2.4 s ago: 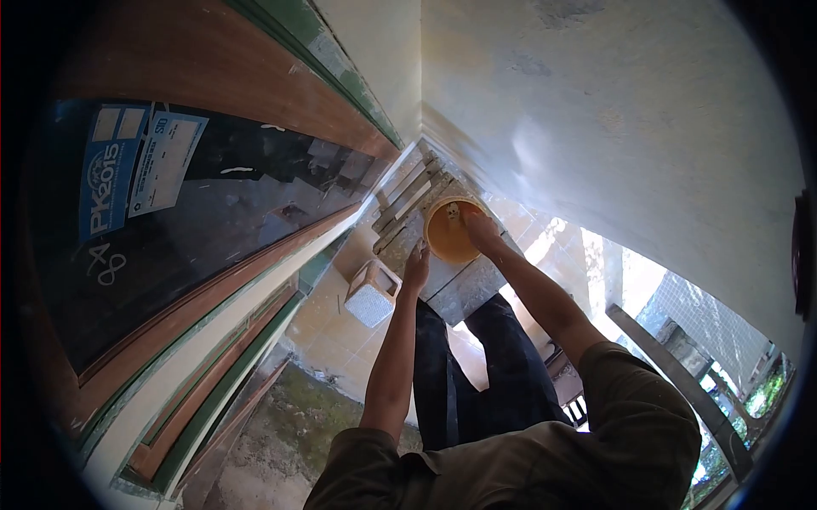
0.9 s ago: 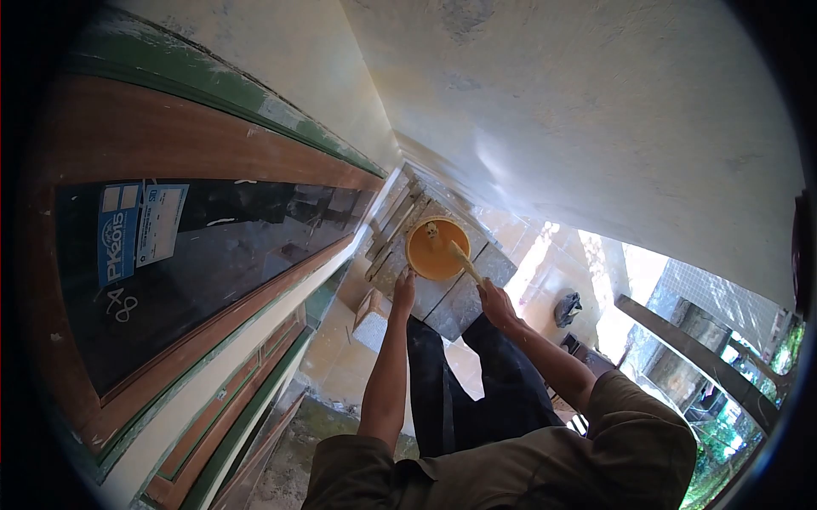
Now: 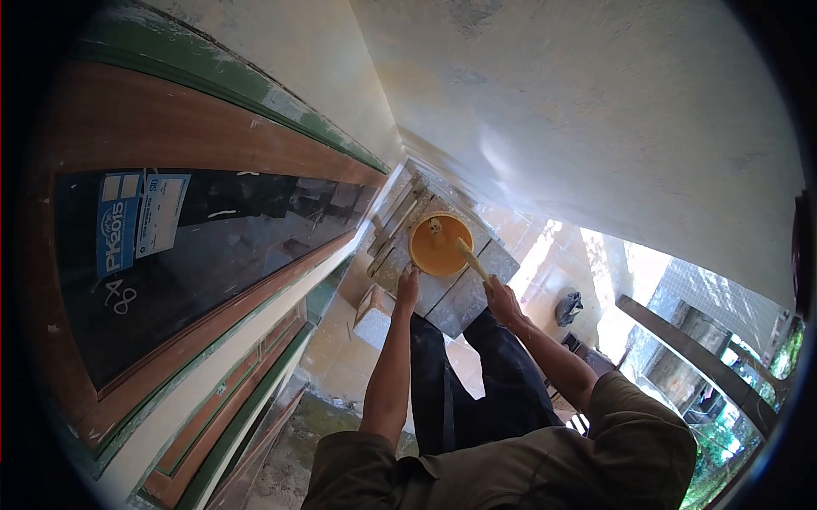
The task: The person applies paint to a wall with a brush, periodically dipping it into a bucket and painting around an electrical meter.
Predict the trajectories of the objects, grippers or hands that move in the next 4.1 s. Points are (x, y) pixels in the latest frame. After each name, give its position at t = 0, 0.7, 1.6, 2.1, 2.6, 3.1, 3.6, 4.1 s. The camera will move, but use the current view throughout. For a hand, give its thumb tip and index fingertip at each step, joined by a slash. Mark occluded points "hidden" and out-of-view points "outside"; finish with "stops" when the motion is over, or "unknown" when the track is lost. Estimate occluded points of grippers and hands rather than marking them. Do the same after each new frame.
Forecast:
wide paintbrush with pale handle: (471, 259) (465, 262) (473, 262) (458, 273) (473, 267) (469, 264) (468, 271) (574, 267)
left hand: (415, 267)/(418, 261) (414, 267)/(418, 262) (417, 270)/(421, 265) (417, 269)/(421, 265) (417, 267)/(420, 263) (417, 269)/(421, 265) (395, 271)/(388, 265) (275, 272)/(248, 196)
right hand: (484, 286)/(488, 282) (483, 286)/(487, 276) (488, 290)/(489, 277) (467, 295)/(473, 297) (477, 287)/(479, 300) (474, 288)/(478, 299) (476, 295)/(481, 293) (567, 328)/(567, 309)

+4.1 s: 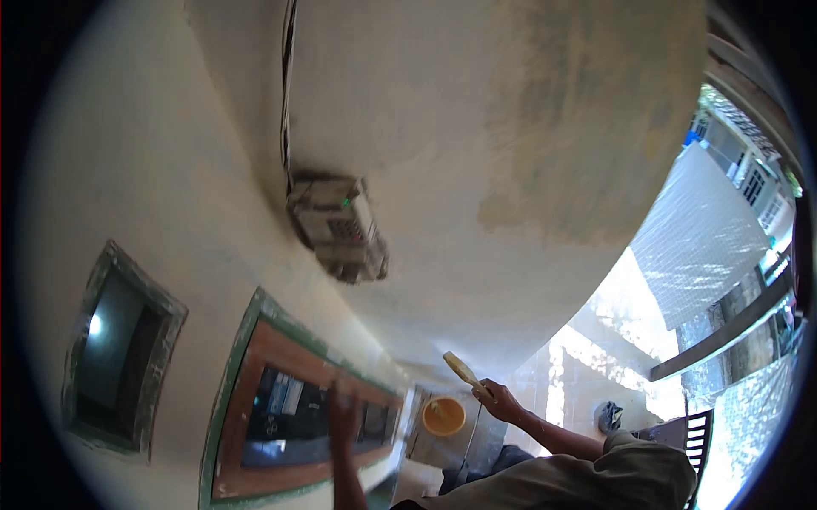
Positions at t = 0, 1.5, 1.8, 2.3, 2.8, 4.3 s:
wide paintbrush with pale handle: (463, 371) hidden hidden (503, 23) (500, 226) hidden
left hand: (355, 391)/(342, 376) (242, 67)/(246, 25) stops

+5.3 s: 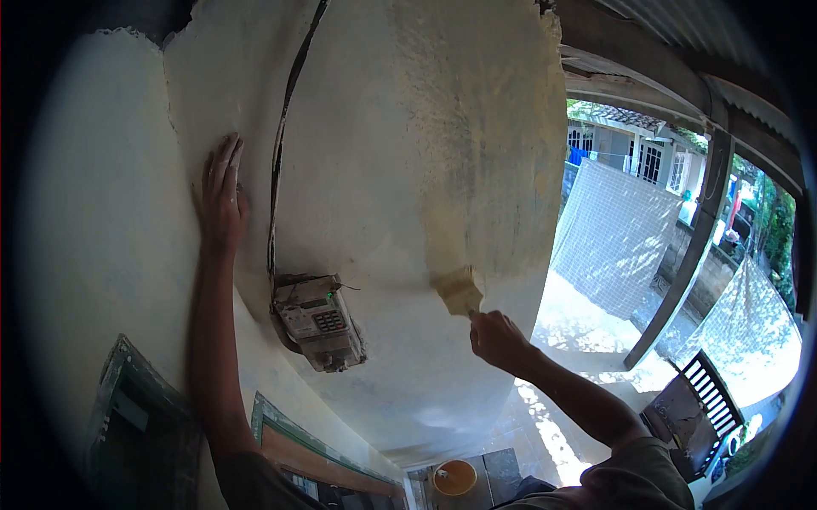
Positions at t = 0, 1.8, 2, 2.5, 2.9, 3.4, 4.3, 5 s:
wide paintbrush with pale handle: (461, 293) hidden hidden (434, 109) (460, 287) (509, 121) (489, 164) (451, 14)

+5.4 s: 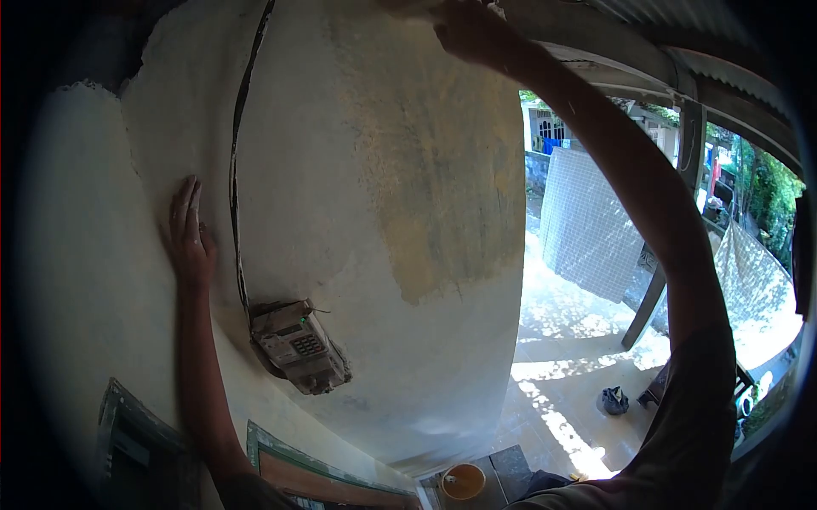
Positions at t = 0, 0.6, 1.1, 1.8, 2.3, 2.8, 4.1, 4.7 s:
wide paintbrush with pale handle: (414, 8) (481, 287) outside (341, 51) (432, 296) (393, 86) (417, 207) hidden
right hand: (432, 18)/(424, 9) (506, 295)/(503, 288) (401, 6)/(413, 2) (376, 78)/(370, 61) (462, 307)/(458, 288) (445, 89)/(419, 60) (458, 206)/(433, 181) (402, 1)/outside

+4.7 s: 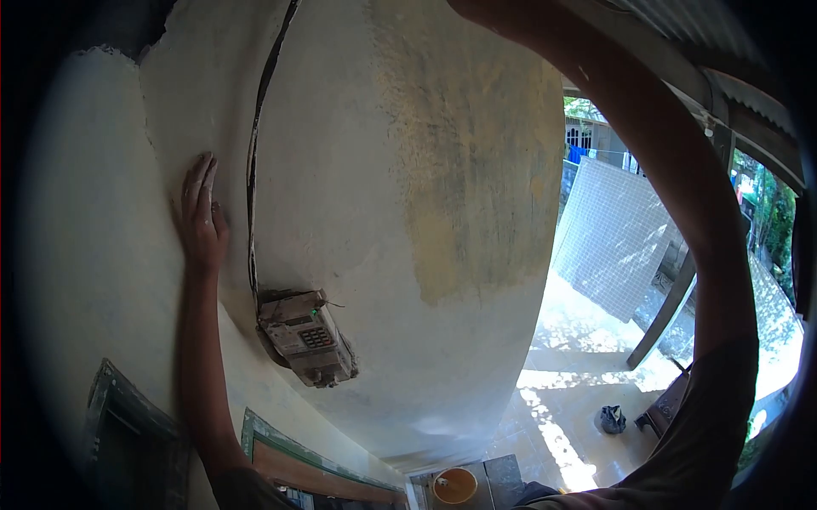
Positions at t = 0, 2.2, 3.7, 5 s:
right hand: outside outside (493, 346)/(489, 358) (429, 13)/(430, 6)

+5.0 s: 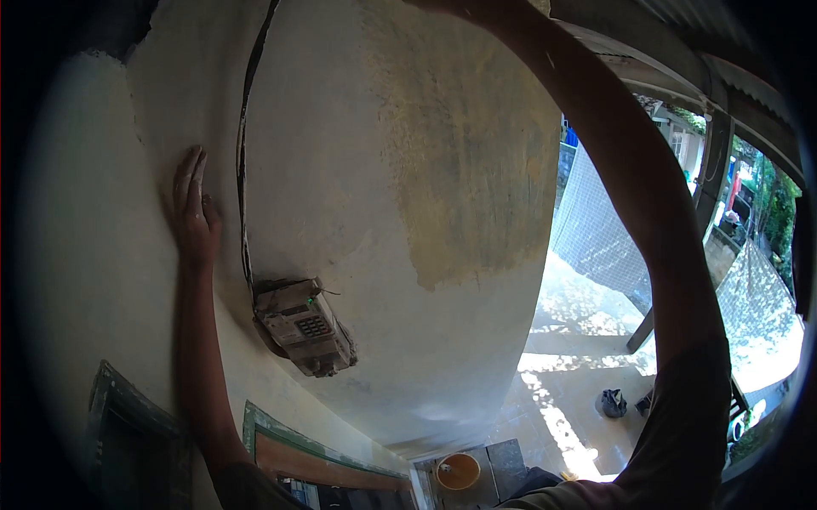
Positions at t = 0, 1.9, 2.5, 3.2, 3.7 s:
right hand: outside outside (512, 315)/(502, 304) unknown

